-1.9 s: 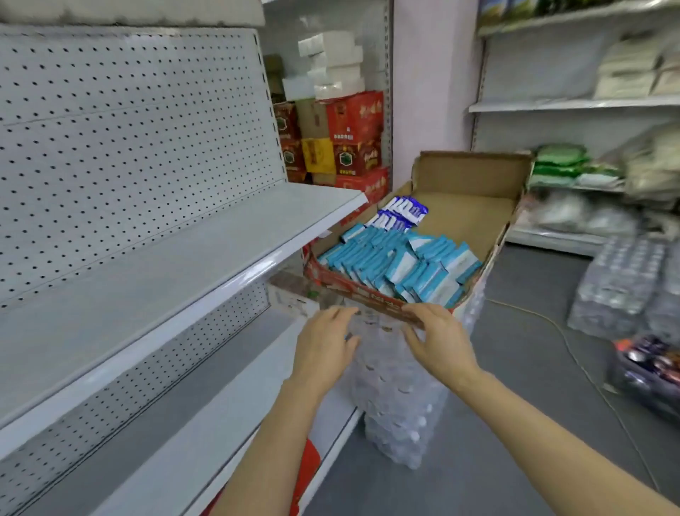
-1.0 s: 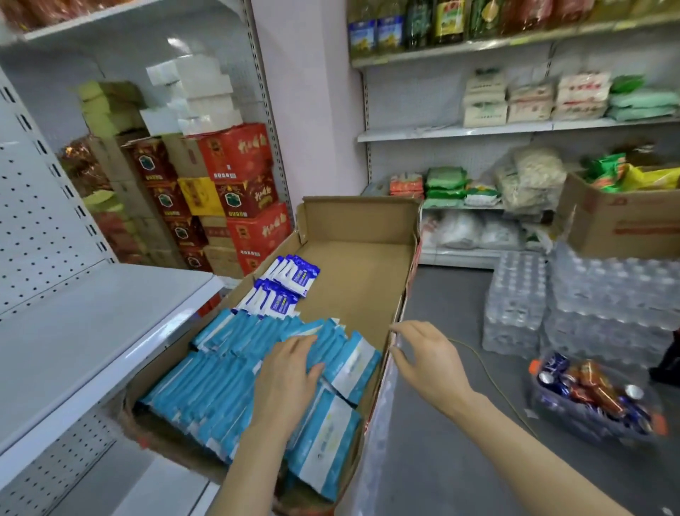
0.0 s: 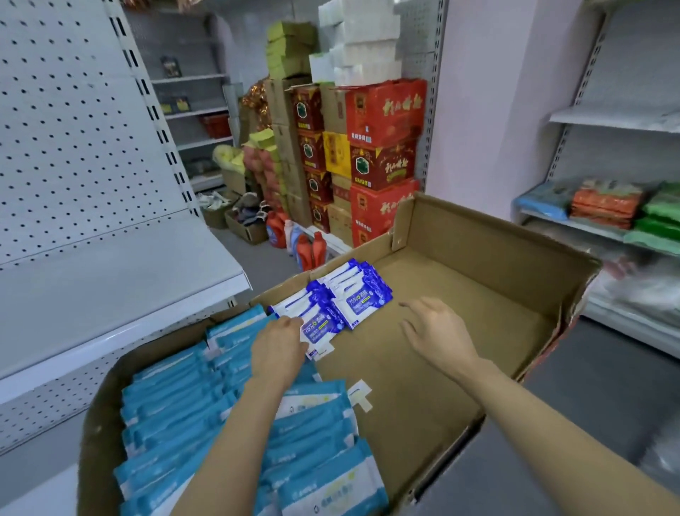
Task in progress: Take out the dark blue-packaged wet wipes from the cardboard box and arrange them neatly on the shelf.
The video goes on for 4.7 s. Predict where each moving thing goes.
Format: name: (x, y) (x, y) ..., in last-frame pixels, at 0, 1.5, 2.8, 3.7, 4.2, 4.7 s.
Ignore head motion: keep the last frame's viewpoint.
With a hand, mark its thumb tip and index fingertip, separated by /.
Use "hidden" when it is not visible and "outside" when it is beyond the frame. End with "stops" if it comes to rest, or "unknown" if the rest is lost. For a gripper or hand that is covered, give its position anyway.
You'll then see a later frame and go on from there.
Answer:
dark blue wet wipes pack: (318, 325) (265, 372) hidden hidden outside outside
dark blue wet wipes pack: (361, 300) (375, 301) outside outside outside outside
left hand: (304, 339)/(300, 322) (252, 392)/(217, 385) unknown
right hand: (408, 323)/(402, 305) (381, 302)/(386, 289) outside outside outside outside

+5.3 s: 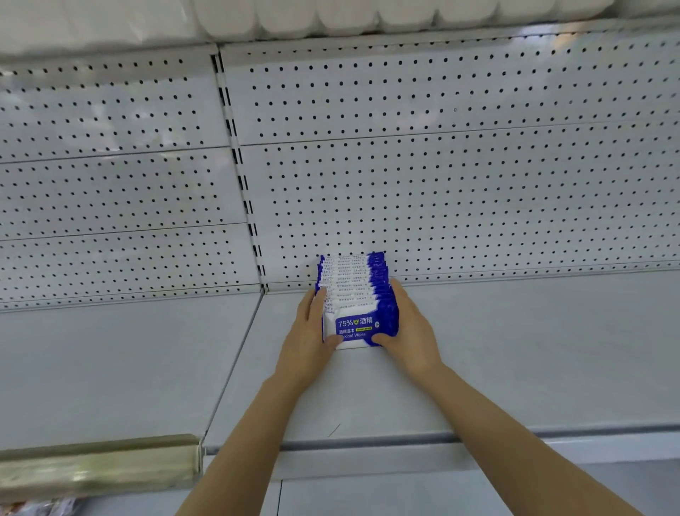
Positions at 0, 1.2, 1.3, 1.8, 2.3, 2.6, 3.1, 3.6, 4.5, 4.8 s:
left hand: (341, 332)/(324, 285) (352, 344)/(344, 306) (368, 368)/(366, 329) (551, 488)/(572, 437) outside outside unknown
right hand: (372, 338)/(388, 279) (401, 349)/(416, 320) (416, 367)/(430, 338) outside unknown

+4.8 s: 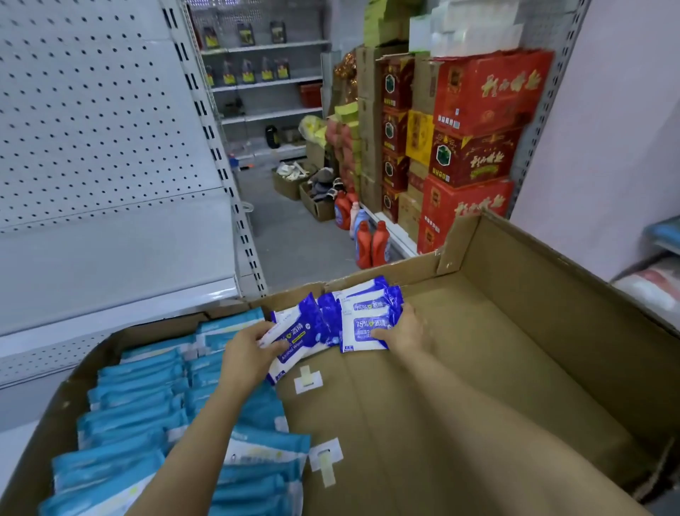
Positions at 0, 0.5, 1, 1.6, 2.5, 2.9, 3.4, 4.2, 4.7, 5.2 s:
dark blue wet wipes pack: (294, 335) (251, 331) (27, 398) outside outside outside outside hidden hidden hidden
dark blue wet wipes pack: (369, 323) (350, 312) (205, 337) outside outside outside outside outside outside outside
left hand: (286, 342)/(283, 331) (235, 336)/(217, 318) outside outside outside outside outside outside outside outside
right hand: (368, 331)/(396, 309) (356, 317)/(368, 284) (211, 338)/(220, 304) outside outside outside outside outside outside outside

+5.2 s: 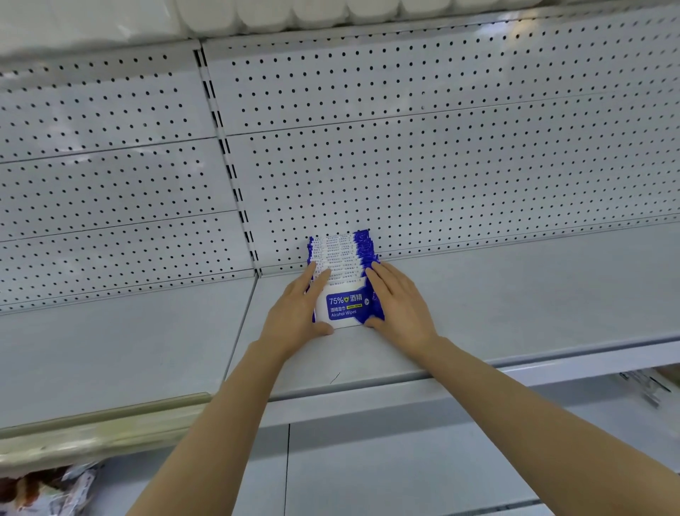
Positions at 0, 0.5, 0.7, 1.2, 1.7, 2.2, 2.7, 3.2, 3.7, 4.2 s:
dark blue wet wipes pack: (346, 304) (356, 330) stops
left hand: (335, 324)/(323, 267) (356, 334)/(350, 279) (403, 343)/(397, 303) (655, 454)/(640, 402) outside outside outside outside outside outside
right hand: (367, 326)/(373, 275) (391, 337)/(405, 292) (435, 339)/(449, 307) outside outside outside outside outside outside outside

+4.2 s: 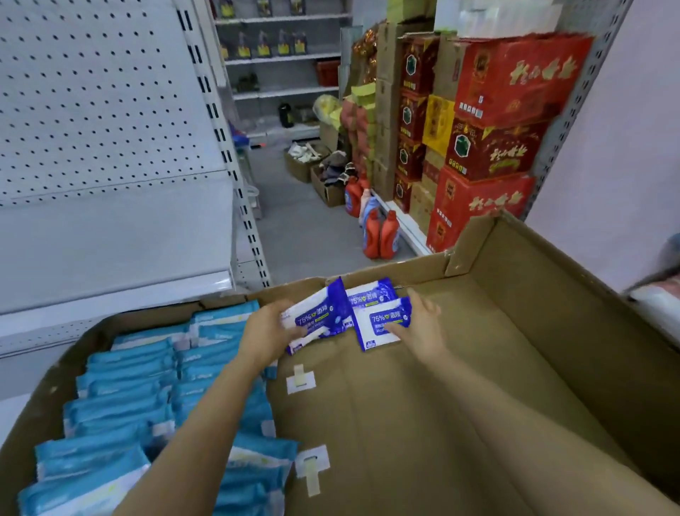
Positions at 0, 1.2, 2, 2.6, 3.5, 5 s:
dark blue wet wipes pack: (317, 314) outside outside outside outside outside
dark blue wet wipes pack: (382, 322) (137, 373) outside outside outside outside
left hand: (307, 328)/(301, 313) outside unknown
right hand: (384, 322)/(410, 291) (146, 380)/(147, 311) outside outside outside outside

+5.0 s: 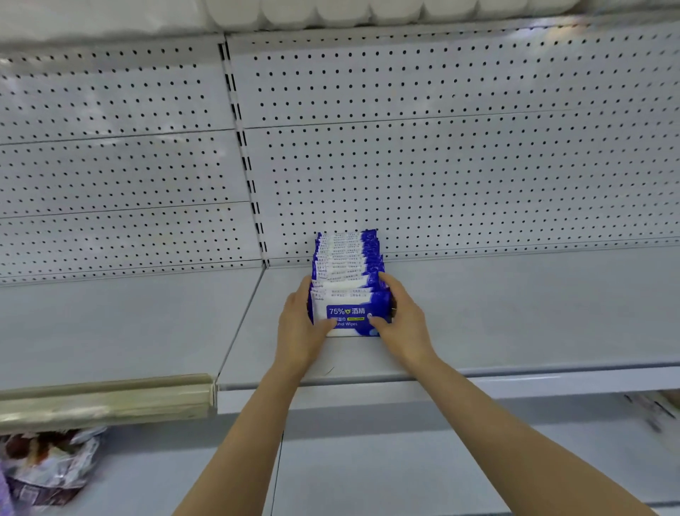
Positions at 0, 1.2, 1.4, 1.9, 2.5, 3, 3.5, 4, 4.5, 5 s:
dark blue wet wipes pack: (351, 315) (346, 309) (346, 309) (344, 312) (349, 344) (349, 344) hidden hidden hidden hidden
left hand: (338, 320)/(324, 278) (331, 329)/(318, 269) (331, 327)/(317, 267) (328, 337)/(312, 278) (378, 365)/(374, 331) (574, 495)/(569, 450) outside outside outside outside
right hand: (372, 322)/(380, 276) (355, 324)/(377, 290) (356, 325)/(377, 293) (356, 326)/(384, 297) (423, 369)/(436, 345) outside outside unknown

